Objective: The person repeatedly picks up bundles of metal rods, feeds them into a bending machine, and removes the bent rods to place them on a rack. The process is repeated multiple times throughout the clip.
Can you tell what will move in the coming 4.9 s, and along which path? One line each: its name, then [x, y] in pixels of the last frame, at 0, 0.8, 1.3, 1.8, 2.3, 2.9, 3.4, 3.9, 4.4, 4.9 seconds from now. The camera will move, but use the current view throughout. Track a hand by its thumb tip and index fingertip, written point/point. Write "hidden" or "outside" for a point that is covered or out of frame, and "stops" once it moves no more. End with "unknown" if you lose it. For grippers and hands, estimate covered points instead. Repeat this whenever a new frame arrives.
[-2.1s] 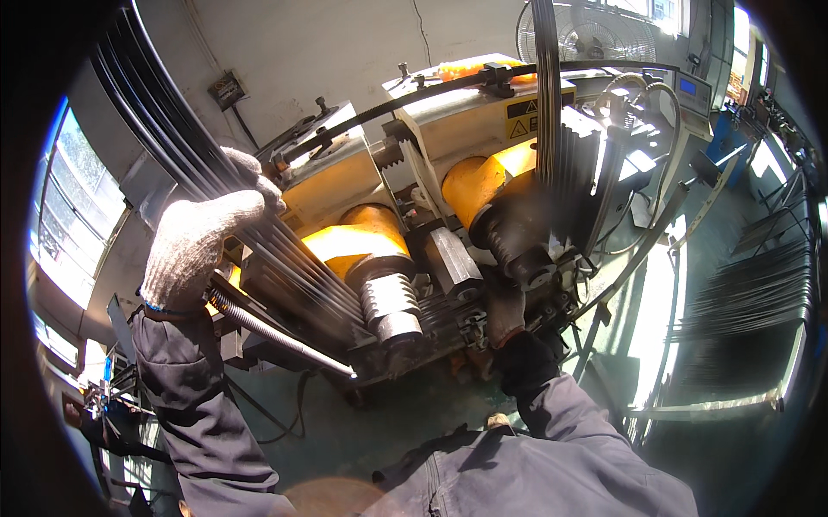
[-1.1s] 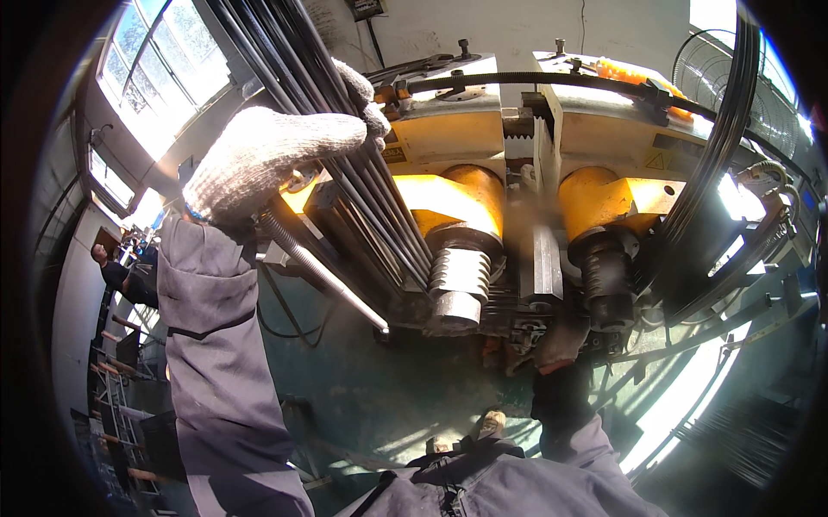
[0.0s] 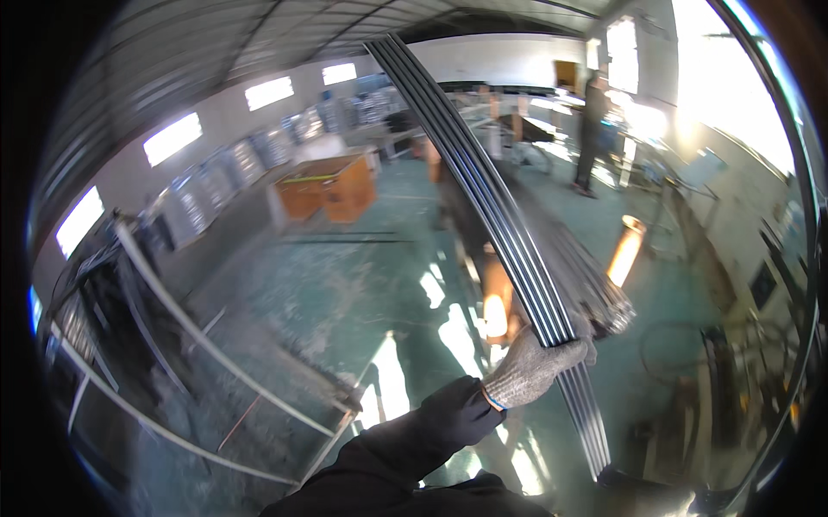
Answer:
bundle of dark metal rods: [580, 407] [211, 315] [133, 308] hidden hidden hidden hidden hidden hidden hidden
bundle of dark metal rods: hidden hidden hidden hidden hidden hidden hidden [537, 247] [543, 242] [557, 316]
left hand: [581, 345]/[584, 332] [173, 319]/[175, 314] [127, 353]/[127, 348] [237, 429]/[242, 424] [368, 335]/[371, 337] [528, 258]/[529, 256] [539, 290]/[539, 291] [561, 291]/[561, 291] [547, 297]/[546, 299] [557, 280]/[558, 284]
right hand: [702, 465]/[704, 455] [279, 187]/[288, 174] [101, 249]/[97, 236] [234, 382]/[227, 376] [514, 362]/[526, 354] [571, 320]/[598, 309] [566, 314]/[584, 312] [570, 319]/[573, 321] [577, 305]/[581, 320] [594, 461]/[599, 473]

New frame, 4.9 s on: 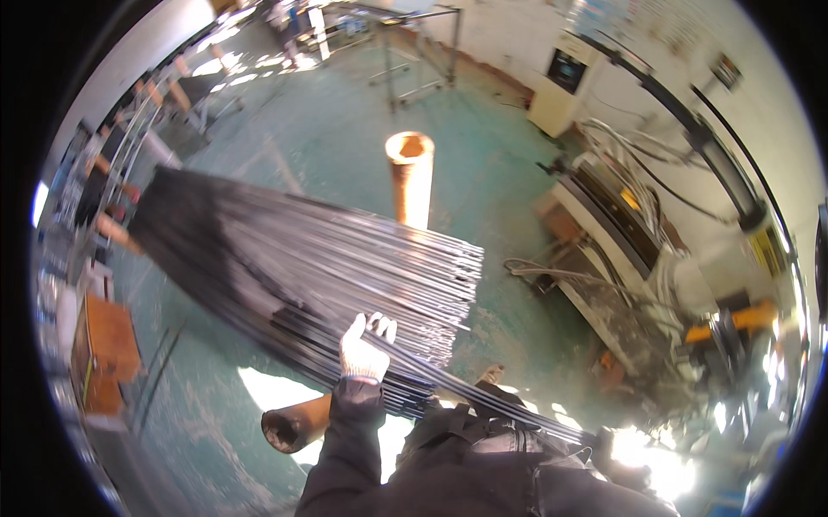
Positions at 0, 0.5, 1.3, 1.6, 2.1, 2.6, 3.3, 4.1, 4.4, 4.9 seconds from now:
bundle of dark metal rods: [408, 362] [520, 388] [672, 364] [682, 368] [675, 362] [690, 368] [683, 367] [689, 346] [691, 330] [694, 325]
left hand: [360, 317]/[366, 320] [501, 276]/[508, 273] [683, 248]/[682, 247] [689, 256]/[689, 260] [690, 261]/[691, 277] [691, 238]/[681, 236] [703, 279]/[698, 285] [658, 214]/[660, 216] [573, 134]/[576, 135] [575, 134]/[572, 129]
right hand: [584, 438]/[596, 440] [667, 446]/[670, 442] [728, 407]/[734, 404] [734, 402]/[735, 398] [739, 381]/[735, 381] [732, 380]/[732, 376] [740, 382]/[733, 379] [670, 430]/[666, 431] [627, 433]/[625, 436] [640, 429]/[635, 432]

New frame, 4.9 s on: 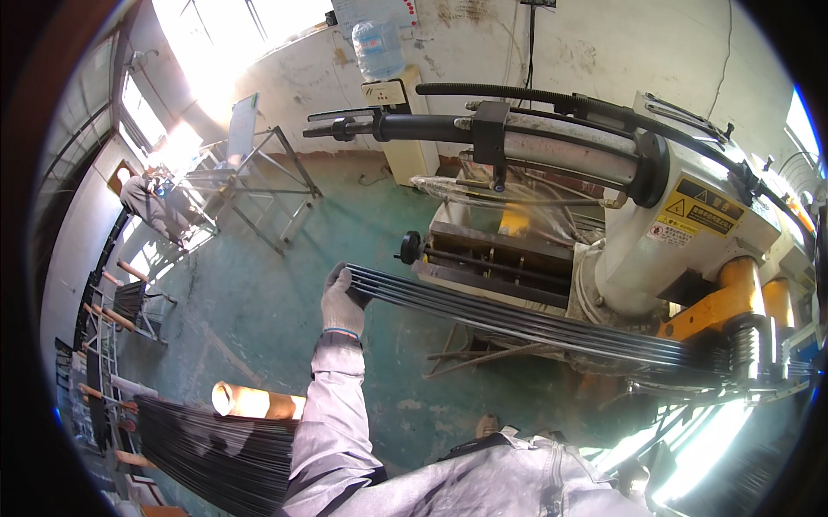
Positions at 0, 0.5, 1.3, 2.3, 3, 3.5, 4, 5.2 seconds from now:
bundle of dark metal rods: [634, 349] [651, 354] [631, 414] [718, 366] [719, 361] [710, 329] [723, 316] [720, 319]
left hand: [344, 272]/[344, 262] [338, 271]/[348, 261] [506, 380]/[511, 372] [526, 335]/[542, 342] [591, 231]/[587, 222] [778, 208]/[765, 168] [813, 248]/[808, 240] [813, 240]/[806, 233]
right hand: [633, 459]/[628, 464] [616, 472]/[615, 478] [649, 437]/[648, 442] [743, 387]/[737, 378] [758, 355]/[750, 348] [753, 351]/[753, 338] stops

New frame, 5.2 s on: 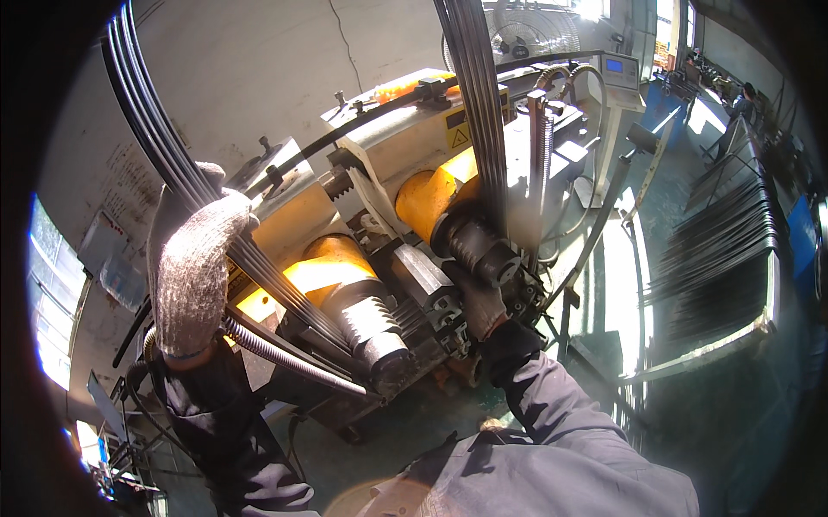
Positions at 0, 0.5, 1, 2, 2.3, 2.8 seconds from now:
bundle of dark metal rods: [323, 331] [321, 333] [318, 343] [320, 352] [413, 395] outside
left hand: [221, 215]/[237, 205] [217, 220]/[227, 212] [216, 248]/[213, 214] [210, 268]/[201, 237] [214, 392]/[184, 332] unknown
right hand: [449, 276]/[452, 260] [452, 289]/[445, 268] [448, 288]/[447, 282] [456, 303]/[443, 287] [489, 314]/[478, 305] [441, 478]/[429, 461]

